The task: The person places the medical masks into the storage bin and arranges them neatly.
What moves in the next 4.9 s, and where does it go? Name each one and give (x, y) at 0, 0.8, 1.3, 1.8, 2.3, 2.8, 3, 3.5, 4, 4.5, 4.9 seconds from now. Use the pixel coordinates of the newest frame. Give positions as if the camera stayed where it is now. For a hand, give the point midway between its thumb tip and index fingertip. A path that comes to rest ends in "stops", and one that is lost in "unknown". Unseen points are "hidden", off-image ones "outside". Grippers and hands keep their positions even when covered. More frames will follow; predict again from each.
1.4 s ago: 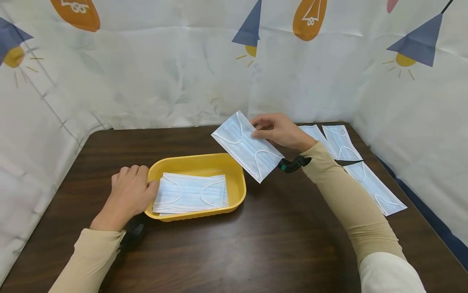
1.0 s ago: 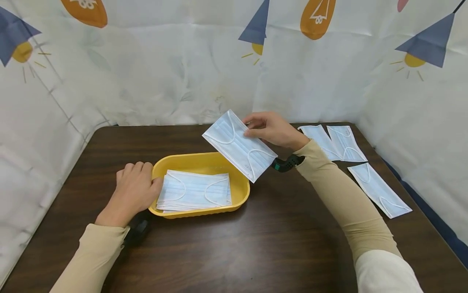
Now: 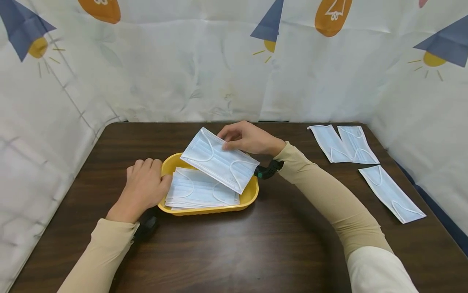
light blue medical mask: (220, 160) (211, 173) (207, 181) (206, 185) (204, 186) stops
right hand: (211, 145) (200, 159) (194, 167) (189, 171) (189, 174) (191, 174) (193, 172) (205, 164) (224, 153) (256, 143) (280, 139)

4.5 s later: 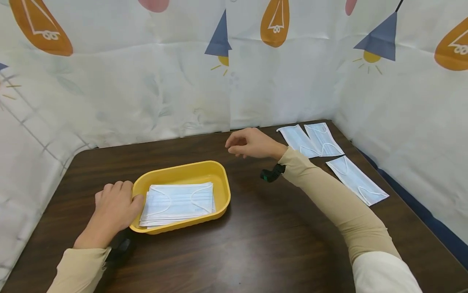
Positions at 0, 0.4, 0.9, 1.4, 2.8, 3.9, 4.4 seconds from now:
right hand: (221, 151) (244, 145) (270, 142) (293, 140) (342, 156) (353, 168) (353, 168)

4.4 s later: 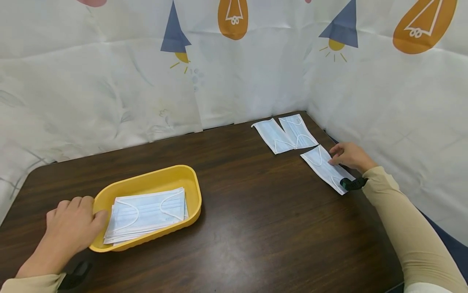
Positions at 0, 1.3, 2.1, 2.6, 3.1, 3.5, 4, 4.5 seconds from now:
light blue medical mask: (328, 168) (328, 171) (320, 170) (316, 169) (313, 166) (306, 164) (295, 158) (282, 155)
right hand: (325, 159) (324, 160) (323, 162) (320, 159) (316, 154) (310, 151) (302, 145) (291, 140)

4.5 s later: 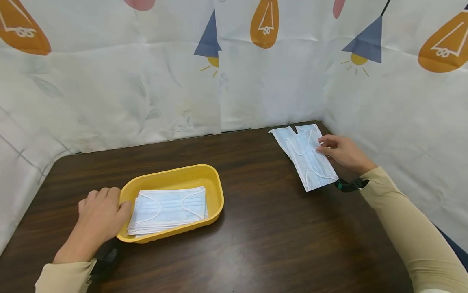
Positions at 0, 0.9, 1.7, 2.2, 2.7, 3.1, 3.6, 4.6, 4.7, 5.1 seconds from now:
light blue medical mask: (312, 160) (290, 155) (268, 153) (250, 152) (232, 153) (222, 152) (205, 156) (174, 175) (172, 178) (168, 192)
right hand: (312, 147) (289, 142) (266, 138) (246, 137) (227, 137) (216, 135) (198, 140) (163, 159) (162, 163) (155, 177)

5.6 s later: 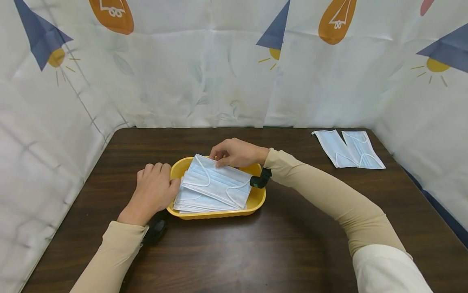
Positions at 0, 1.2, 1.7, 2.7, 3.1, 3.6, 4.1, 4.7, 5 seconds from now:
light blue medical mask: (216, 181) (213, 189) stops
right hand: (205, 165) (197, 175) (194, 176) (210, 164) (227, 157) (252, 146) (273, 138) (292, 134) (299, 133)

